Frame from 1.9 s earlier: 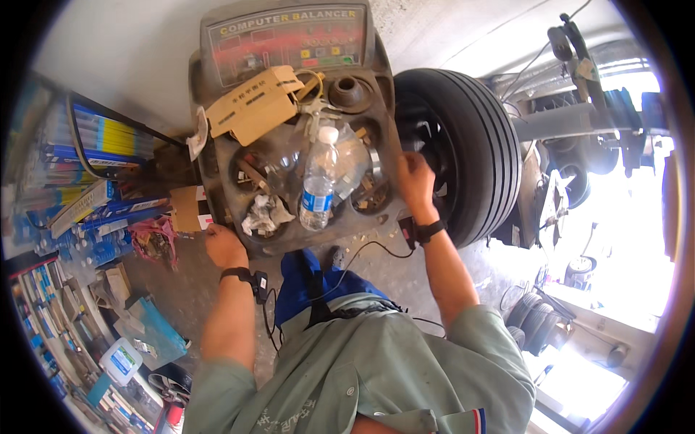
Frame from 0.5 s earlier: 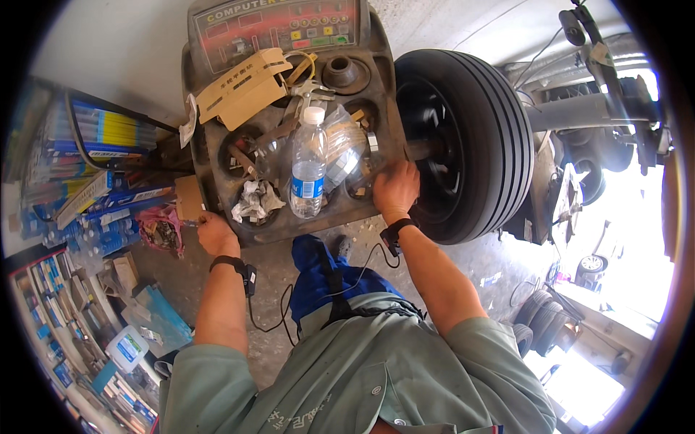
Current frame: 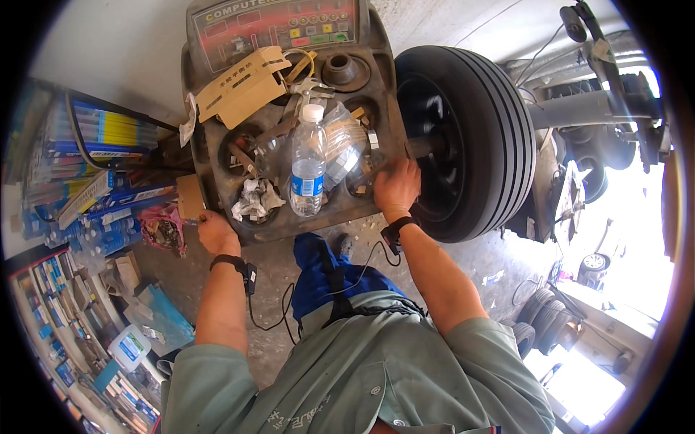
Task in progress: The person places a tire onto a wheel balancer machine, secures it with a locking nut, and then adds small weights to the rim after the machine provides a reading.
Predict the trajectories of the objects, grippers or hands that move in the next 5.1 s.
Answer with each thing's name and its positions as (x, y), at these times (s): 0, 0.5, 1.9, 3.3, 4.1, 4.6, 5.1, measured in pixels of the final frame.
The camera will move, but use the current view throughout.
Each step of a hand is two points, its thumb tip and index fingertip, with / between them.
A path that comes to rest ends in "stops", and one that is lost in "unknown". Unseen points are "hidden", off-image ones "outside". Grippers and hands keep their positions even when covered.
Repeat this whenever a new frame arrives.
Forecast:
left hand: (203, 211)/(210, 217) (201, 211)/(212, 222) (203, 213)/(213, 219) (200, 211)/(211, 220) (209, 211)/(206, 212) (213, 194)/(198, 205) (212, 192)/(198, 201)

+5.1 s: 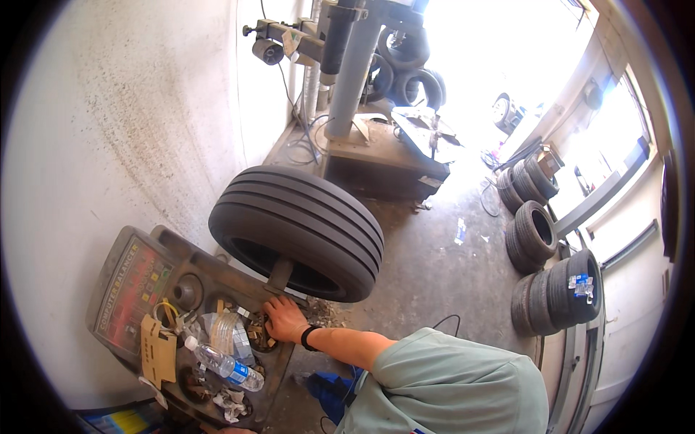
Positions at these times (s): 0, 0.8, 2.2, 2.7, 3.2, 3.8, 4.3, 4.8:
left hand: (212, 418)/(214, 429) (212, 425)/(213, 433) (214, 433)/outside (214, 431)/outside (208, 428)/outside (214, 431)/outside stops

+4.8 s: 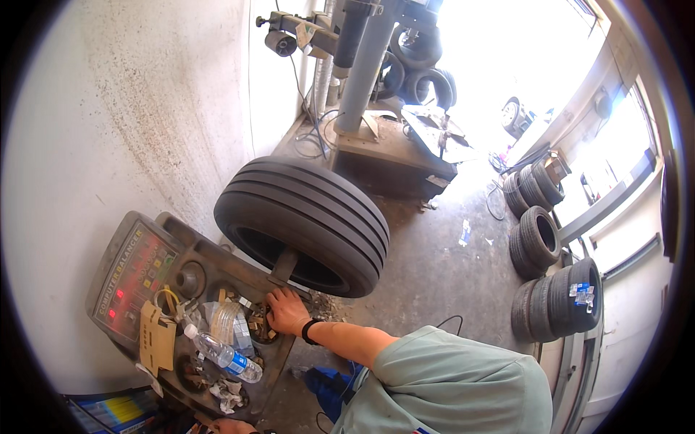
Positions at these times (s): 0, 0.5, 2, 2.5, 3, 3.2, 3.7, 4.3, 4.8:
left hand: (212, 420)/(213, 425) (213, 419)/(214, 423) (216, 414)/(219, 417) (225, 419)/(228, 420) stops

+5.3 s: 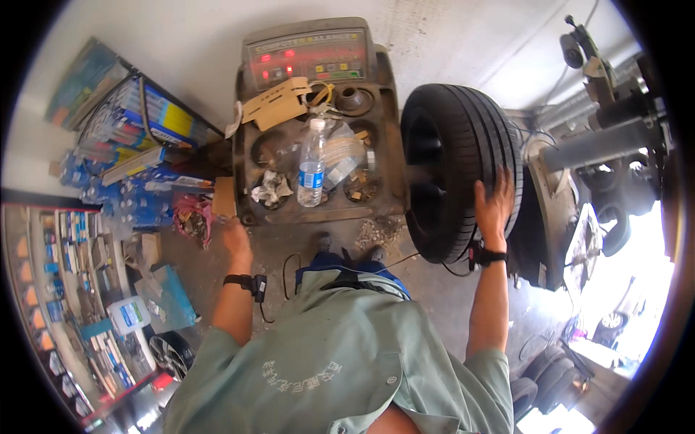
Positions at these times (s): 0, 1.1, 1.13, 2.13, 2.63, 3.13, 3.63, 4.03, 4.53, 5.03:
crumpled dirty white paper wad: (271, 189) (271, 189) (271, 189) (274, 183) (271, 175) (278, 179) (283, 186) (296, 189) (306, 192) (313, 196)
left hand: (234, 218)/(237, 220) (297, 203)/(288, 195) (294, 202)/(285, 195) (276, 195)/(273, 186) (273, 189)/(267, 174) (280, 188)/(281, 165) (292, 197)/(290, 180) (294, 196)/(293, 184) (307, 194)/(308, 184) (313, 197)/(312, 185)
right hand: (483, 183)/(504, 166) (488, 203)/(508, 186) (487, 203)/(507, 186) (487, 182)/(501, 166) (495, 192)/(509, 177) (479, 195)/(494, 176) (479, 184)/(496, 165) (479, 181)/(496, 161) (483, 200)/(504, 183) (481, 171)/(500, 153)

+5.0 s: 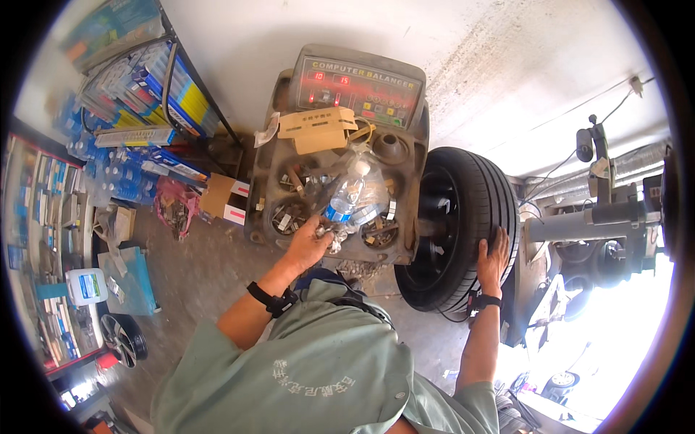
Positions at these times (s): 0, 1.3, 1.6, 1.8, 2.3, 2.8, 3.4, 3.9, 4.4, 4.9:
crumpled dirty white paper wad: (336, 235) (343, 253) (351, 257) (357, 259) (369, 258) (373, 259) (356, 262) (343, 262) (356, 258) (438, 241)
left hand: (331, 235)/(331, 222) (339, 250)/(339, 240) (343, 250)/(345, 240) (347, 252)/(347, 242) (362, 250)/(367, 241) (368, 253)/(373, 244) (350, 256)/(356, 247) (338, 256)/(341, 246) (352, 253)/(352, 247) (437, 237)/(431, 230)
right hand: (483, 241)/(502, 228) (486, 239)/(501, 226) (489, 237)/(502, 224) (492, 224)/(504, 212) unknown

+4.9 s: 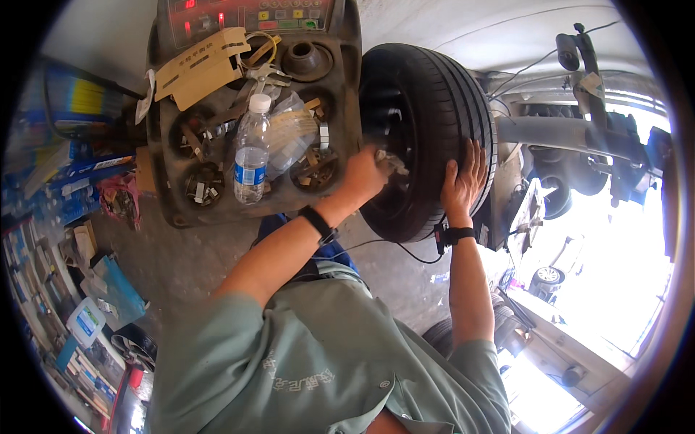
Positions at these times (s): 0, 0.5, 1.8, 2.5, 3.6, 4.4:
crumpled dirty white paper wad: (391, 164) (402, 129) (400, 184) (397, 174) (396, 121) (336, 167)
left hand: (388, 159)/(380, 151) (401, 122)/(408, 123) (402, 176)/(407, 178) (397, 169)/(400, 167) (395, 112)/(405, 114) (325, 165)/(328, 155)

